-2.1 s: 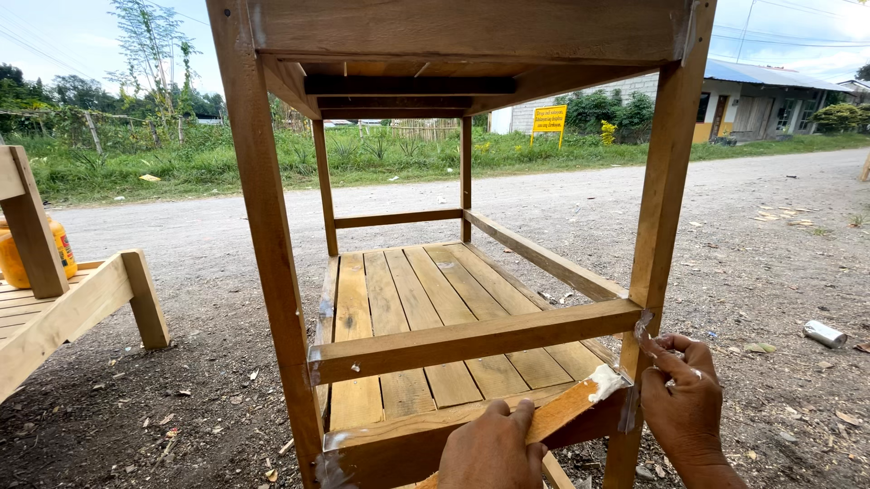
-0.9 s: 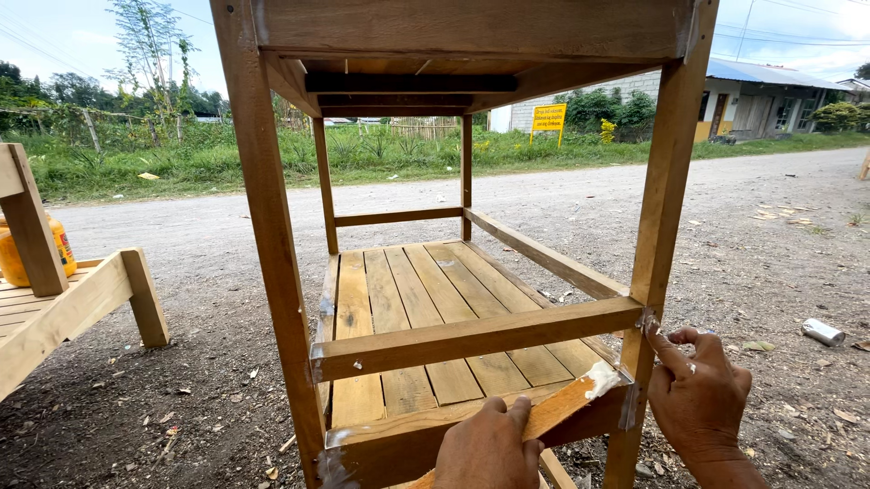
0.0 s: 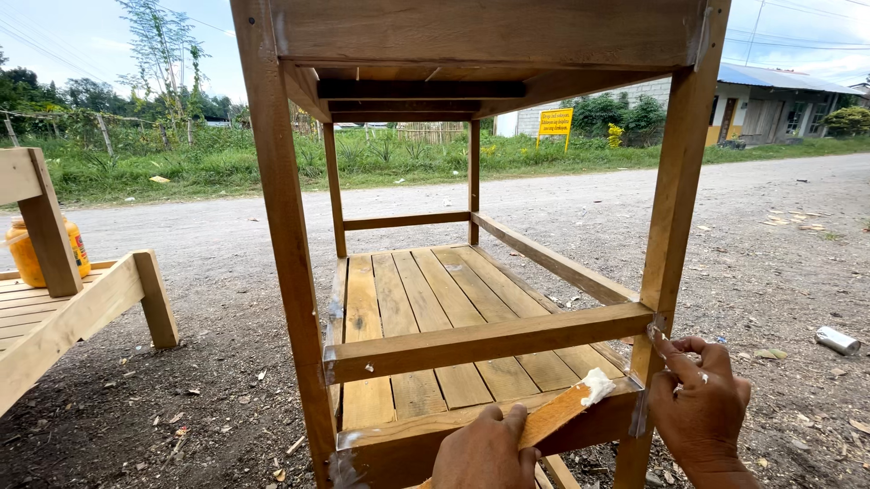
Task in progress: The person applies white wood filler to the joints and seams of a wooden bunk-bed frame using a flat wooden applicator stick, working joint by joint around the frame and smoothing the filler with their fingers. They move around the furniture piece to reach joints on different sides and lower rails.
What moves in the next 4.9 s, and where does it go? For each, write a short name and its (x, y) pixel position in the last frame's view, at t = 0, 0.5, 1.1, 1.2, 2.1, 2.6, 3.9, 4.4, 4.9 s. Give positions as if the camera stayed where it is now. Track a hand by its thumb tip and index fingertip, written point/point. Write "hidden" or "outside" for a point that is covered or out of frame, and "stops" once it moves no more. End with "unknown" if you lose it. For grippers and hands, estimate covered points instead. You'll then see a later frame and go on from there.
long flat wooden applicator stick: (519, 433) (491, 439) (403, 480) (396, 483) (429, 452) (432, 438) (428, 423) stops
left hand: (538, 456)/(515, 408) (503, 465)/(484, 414) outside/(408, 434) outside/(402, 439) (466, 464)/(439, 428) (464, 449)/(438, 412) (459, 429)/(432, 410) stops
right hand: (666, 375)/(658, 345) (624, 363)/(619, 340) (563, 365)/(542, 347) (575, 371)/(559, 352) (533, 344)/(514, 333) (555, 360)/(531, 350) (538, 346)/(522, 344) (536, 355)/(531, 351) (545, 331)/(543, 355)

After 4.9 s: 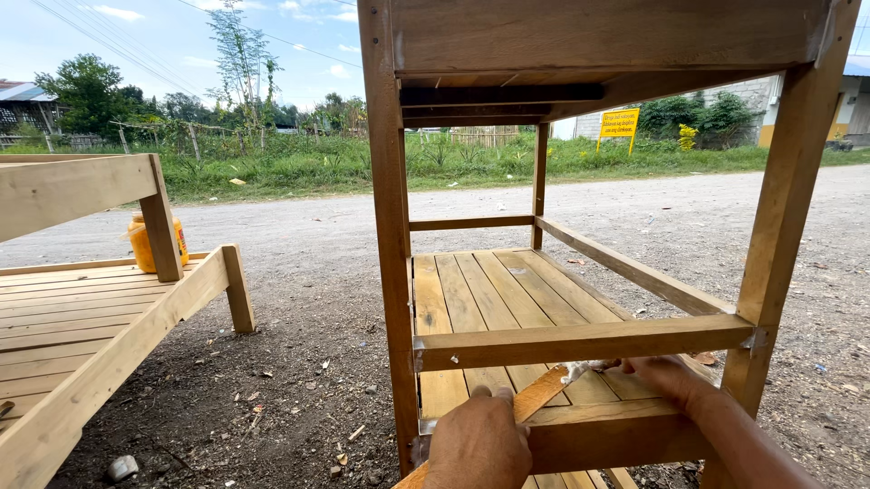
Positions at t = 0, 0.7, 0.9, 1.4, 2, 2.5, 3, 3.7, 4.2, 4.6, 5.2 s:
long flat wooden applicator stick: (492, 424) (488, 424) (490, 423) (492, 422) (431, 459) (420, 470) outside outside outside outside outside
left hand: (524, 434)/(499, 412) (518, 434)/(495, 403) (516, 439)/(493, 405) (516, 443)/(491, 407) (479, 454)/(456, 430) (463, 477)/(437, 435) outside/(401, 464) outside outside outside outside
right hand: (614, 341)/(610, 366) (607, 347)/(603, 365) (612, 351)/(618, 364) (605, 352)/(609, 362) (674, 390)/(651, 371) (602, 377)/(565, 348) (522, 367)/(474, 337) outside/(511, 466) outside outside outside

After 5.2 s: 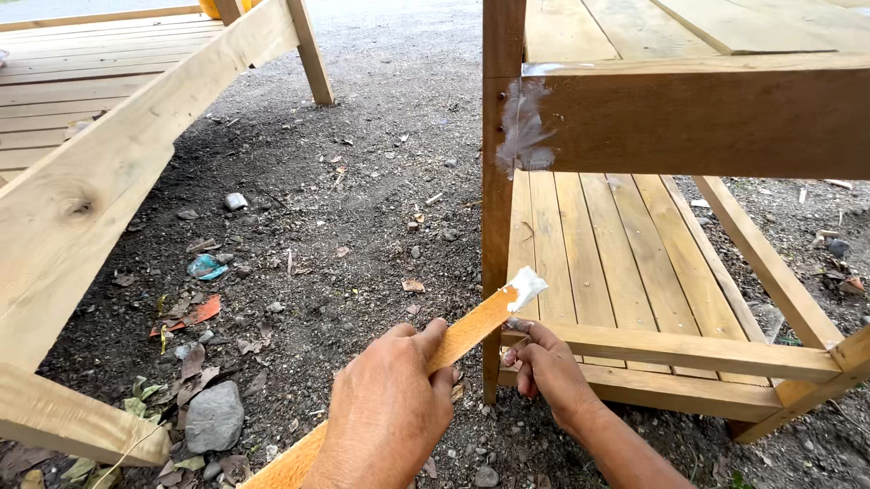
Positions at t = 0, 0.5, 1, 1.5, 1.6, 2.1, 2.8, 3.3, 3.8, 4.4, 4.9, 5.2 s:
long flat wooden applicator stick: (397, 383) (415, 388) (404, 386) (388, 392) (385, 391) (383, 392) (378, 394) (378, 398) (345, 410) (274, 425) (261, 432) (257, 435)
left hand: (451, 377)/(438, 323) (460, 389)/(451, 335) (453, 379)/(445, 336) (457, 364)/(449, 324) (455, 365)/(449, 329) (451, 369)/(445, 319) (453, 371)/(444, 325) (458, 374)/(448, 325) (441, 380)/(436, 337) (424, 389)/(442, 357) (409, 400)/(431, 374) (403, 397)/(424, 373)
right hand: (525, 353)/(512, 324) (529, 357)/(520, 340) (560, 342)/(543, 315) (564, 344)/(551, 313) (545, 349)/(525, 318) (532, 346)/(520, 311) (535, 348)/(522, 331) (529, 355)/(521, 317) (569, 347)/(561, 323) (551, 363)/(537, 349) (535, 374)/(531, 345) (534, 374)/(526, 344)

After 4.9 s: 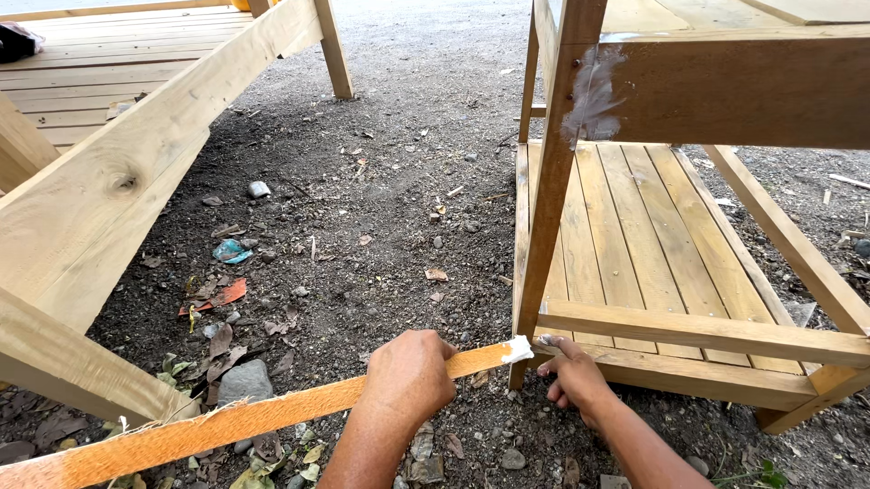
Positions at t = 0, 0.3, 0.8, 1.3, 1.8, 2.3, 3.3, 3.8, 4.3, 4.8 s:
right hand: (556, 366)/(550, 338) (554, 366)/(545, 337) (558, 376)/(551, 343) (553, 380)/(536, 346) (551, 372)/(539, 344) (557, 382)/(532, 365) (558, 368)/(535, 341) (559, 369)/(536, 359) (556, 370)/(533, 341) (554, 382)/(534, 353)

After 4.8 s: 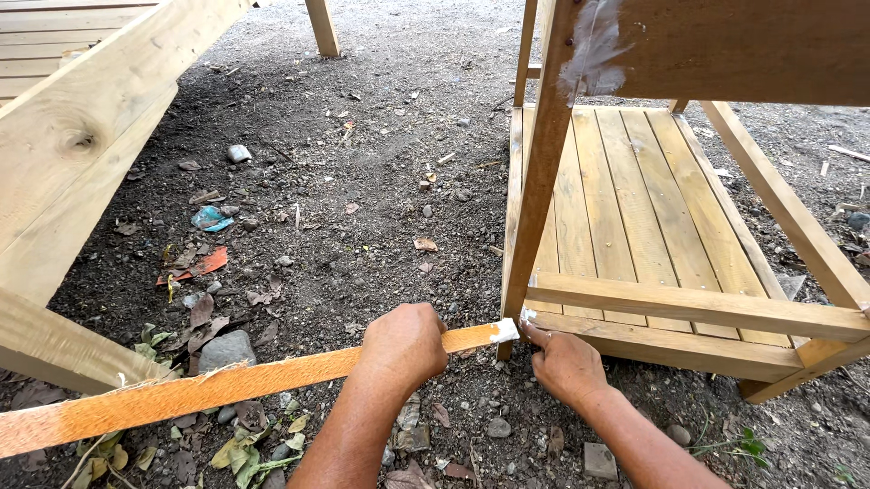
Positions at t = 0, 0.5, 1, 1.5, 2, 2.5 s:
right hand: (542, 353)/(522, 325) (542, 374)/(525, 331) (546, 356)/(524, 337) (545, 370)/(526, 335) (551, 376)/(523, 335) (555, 376)/(524, 339)

